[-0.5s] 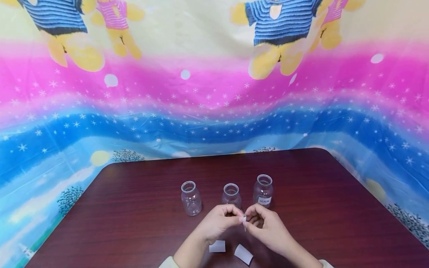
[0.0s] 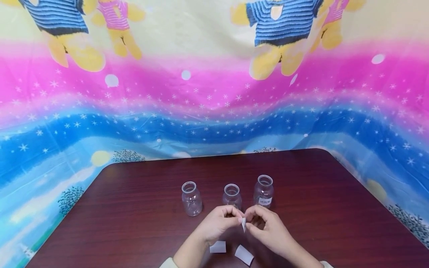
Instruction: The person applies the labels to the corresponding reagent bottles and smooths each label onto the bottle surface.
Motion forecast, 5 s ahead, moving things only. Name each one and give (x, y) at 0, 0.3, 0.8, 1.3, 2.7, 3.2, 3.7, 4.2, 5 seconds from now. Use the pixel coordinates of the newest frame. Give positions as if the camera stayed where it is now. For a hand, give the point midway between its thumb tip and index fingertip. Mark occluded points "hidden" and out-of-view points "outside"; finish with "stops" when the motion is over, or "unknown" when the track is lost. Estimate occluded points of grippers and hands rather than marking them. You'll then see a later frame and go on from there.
white printed label: (244, 223) (245, 223) (246, 223) (243, 225) (233, 231) (223, 232) (216, 231) (199, 227) (190, 218)
white label backing paper: (243, 223) (243, 223) (241, 222) (235, 221) (220, 236) (205, 244) (199, 251) stops
left hand: (244, 222) (246, 223) (240, 218) (233, 218) (213, 234) (200, 243) (193, 244) (191, 229) (187, 219)
right hand: (248, 222) (247, 223) (247, 220) (246, 225) (235, 227) (226, 227) (220, 229) (203, 225) (196, 214)

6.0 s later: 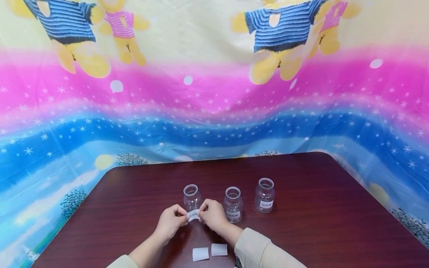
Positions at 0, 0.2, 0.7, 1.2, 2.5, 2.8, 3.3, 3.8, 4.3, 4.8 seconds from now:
left hand: (190, 218) (191, 217) (189, 213) (189, 211) (189, 206) (188, 206) (189, 205) (189, 206) (191, 210) (191, 209)
right hand: (201, 214) (202, 213) (201, 211) (202, 208) (200, 204) (201, 204) (200, 205) (198, 202) stops

